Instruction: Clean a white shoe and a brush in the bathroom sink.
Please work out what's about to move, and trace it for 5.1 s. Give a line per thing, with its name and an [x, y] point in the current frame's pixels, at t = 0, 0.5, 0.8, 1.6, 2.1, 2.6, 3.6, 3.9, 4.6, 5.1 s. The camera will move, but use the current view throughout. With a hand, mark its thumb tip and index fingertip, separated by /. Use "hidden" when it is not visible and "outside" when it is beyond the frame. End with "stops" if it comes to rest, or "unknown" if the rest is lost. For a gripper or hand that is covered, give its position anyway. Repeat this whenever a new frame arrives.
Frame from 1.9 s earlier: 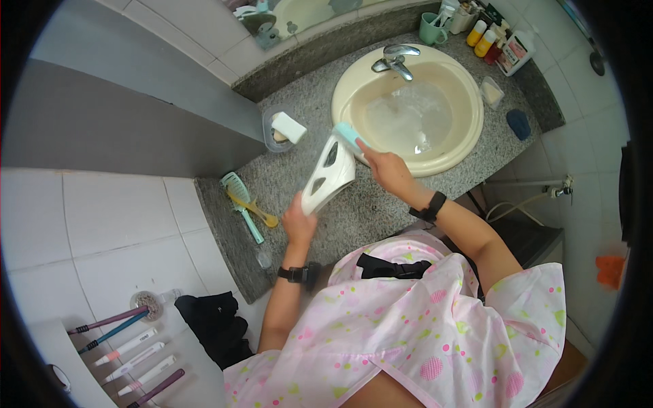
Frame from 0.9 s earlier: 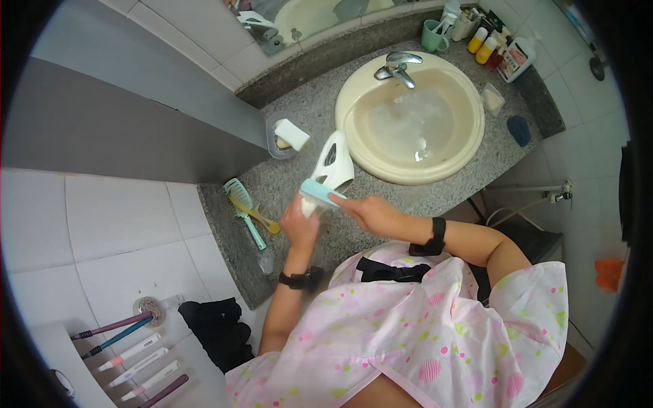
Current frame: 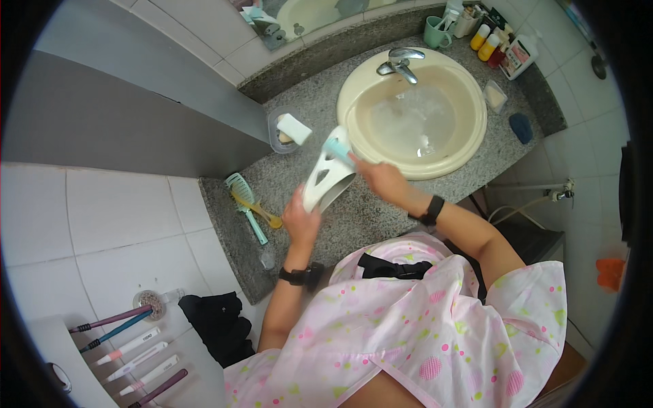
white shoe: [329, 174] [333, 186] [331, 184] [332, 180] [325, 181] [345, 159] [339, 151] [328, 162] [326, 199] [320, 191]
light blue scrub brush: [340, 152] [331, 146] [333, 154] [334, 150] [328, 154] [328, 157] [317, 171] [348, 128] [387, 142] [396, 140]
left hand: [315, 201]/[302, 182] [332, 192]/[310, 174] [326, 191]/[310, 181] [324, 183]/[310, 176] [317, 184]/[301, 178] [329, 167]/[316, 157] [330, 162]/[320, 154] [321, 165]/[303, 156] [296, 217]/[290, 210] [299, 230]/[283, 204]
right hand: [363, 174]/[349, 155] [356, 175]/[344, 141] [361, 180]/[347, 152] [361, 173]/[348, 150] [357, 180]/[343, 156] [368, 185]/[346, 163] [355, 192]/[334, 174] [374, 155]/[365, 133] [407, 163]/[398, 147] [412, 162]/[406, 146]

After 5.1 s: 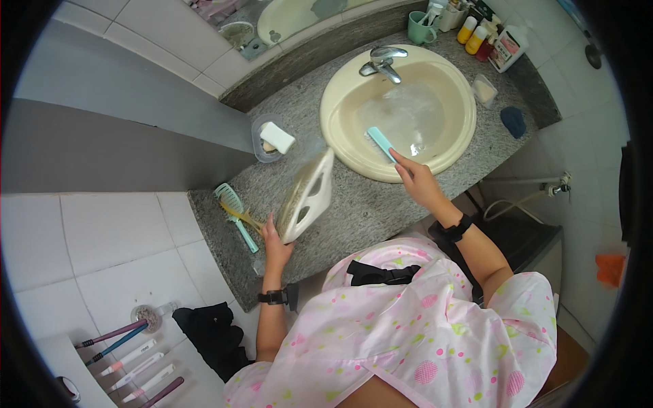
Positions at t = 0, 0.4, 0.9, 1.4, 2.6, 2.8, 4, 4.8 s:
white shoe: [308, 196] [308, 195] [326, 208] [344, 157] [359, 149] [362, 148] [363, 149] [369, 155]
light blue scrub brush: [382, 143] [402, 137] [418, 133] hidden [362, 140] [370, 126] [365, 132] [376, 116]
left hand: [289, 236]/[272, 210] [283, 221]/[291, 220] [294, 224]/[281, 212] [320, 175]/[310, 168] [344, 164]/[336, 158] [350, 163]/[340, 157] [353, 169]/[343, 163] [358, 177]/[346, 166]
right hand: [399, 166]/[392, 149] [417, 158]/[412, 142] [425, 137]/[419, 135] [419, 139]/[417, 140] [387, 162]/[371, 146] [389, 142]/[382, 127] [385, 139]/[378, 137] [392, 134]/[383, 120]

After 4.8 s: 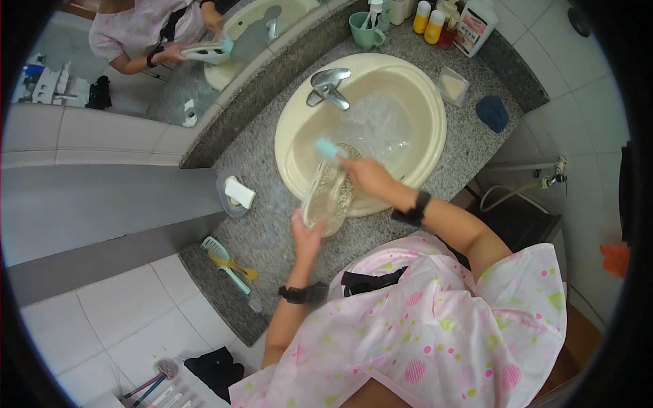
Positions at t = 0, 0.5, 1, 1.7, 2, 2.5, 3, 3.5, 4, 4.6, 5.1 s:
white shoe: [332, 191] [333, 192] [308, 194] [300, 195] [298, 195] [298, 194] [301, 192] [306, 191] [302, 192] [305, 193] [298, 195]
light blue scrub brush: [331, 150] [341, 147] [345, 148] [316, 184] [312, 184] [312, 182] [377, 137] [329, 140] [318, 153] [318, 142] [312, 179]
left hand: [323, 216]/[310, 207] [323, 218]/[310, 210] [298, 225]/[286, 218] [295, 224]/[285, 219] [295, 223]/[285, 219] [290, 223]/[280, 217] [292, 224]/[282, 218] [299, 225]/[289, 217] stops
right hand: [350, 166]/[339, 152] [358, 160]/[349, 147] [363, 160]/[354, 145] [344, 193]/[329, 175] [337, 197]/[321, 183] [341, 198]/[325, 179] [385, 147]/[382, 141] [346, 154]/[336, 142] [341, 167]/[328, 153] [336, 162]/[321, 150] [343, 182]/[329, 170]

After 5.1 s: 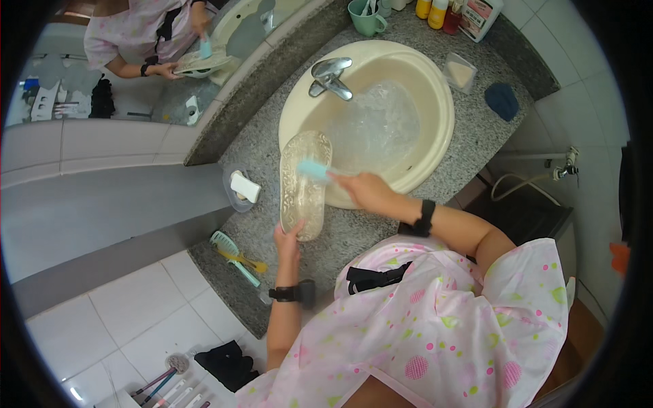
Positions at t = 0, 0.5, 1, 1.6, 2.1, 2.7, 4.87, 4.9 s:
white shoe: [304, 187] [302, 185] [305, 184] [303, 185] [301, 184] [315, 173] [308, 193] [310, 194]
light blue scrub brush: [317, 171] [325, 155] [331, 138] [329, 148] [319, 193] [328, 119] [371, 126] [369, 133]
left hand: [303, 217]/[295, 208] [299, 216]/[294, 207] [299, 215]/[295, 207] [297, 214]/[293, 206] [297, 216]/[292, 207] [327, 221]/[314, 204] [286, 212]/[277, 207] [285, 212]/[278, 207]
right hand: [348, 173]/[334, 162] [352, 171]/[336, 158] [354, 159]/[339, 145] [355, 166]/[337, 151] [356, 203]/[333, 192] [323, 159]/[330, 142] [382, 143]/[376, 132] [378, 140]/[370, 128]

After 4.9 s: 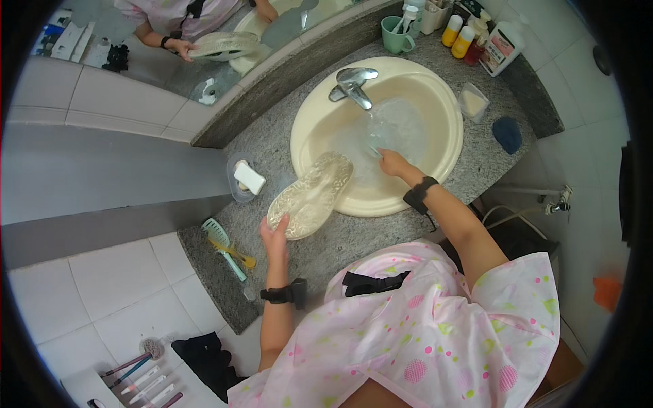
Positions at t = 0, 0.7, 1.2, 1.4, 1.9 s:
light blue scrub brush: [374, 147] [335, 171] [341, 172] [328, 189] [321, 192]
right hand: [382, 155]/[376, 143] [361, 197]/[344, 175] [366, 196]/[351, 172] [363, 207]/[345, 187] [356, 203]/[336, 184]

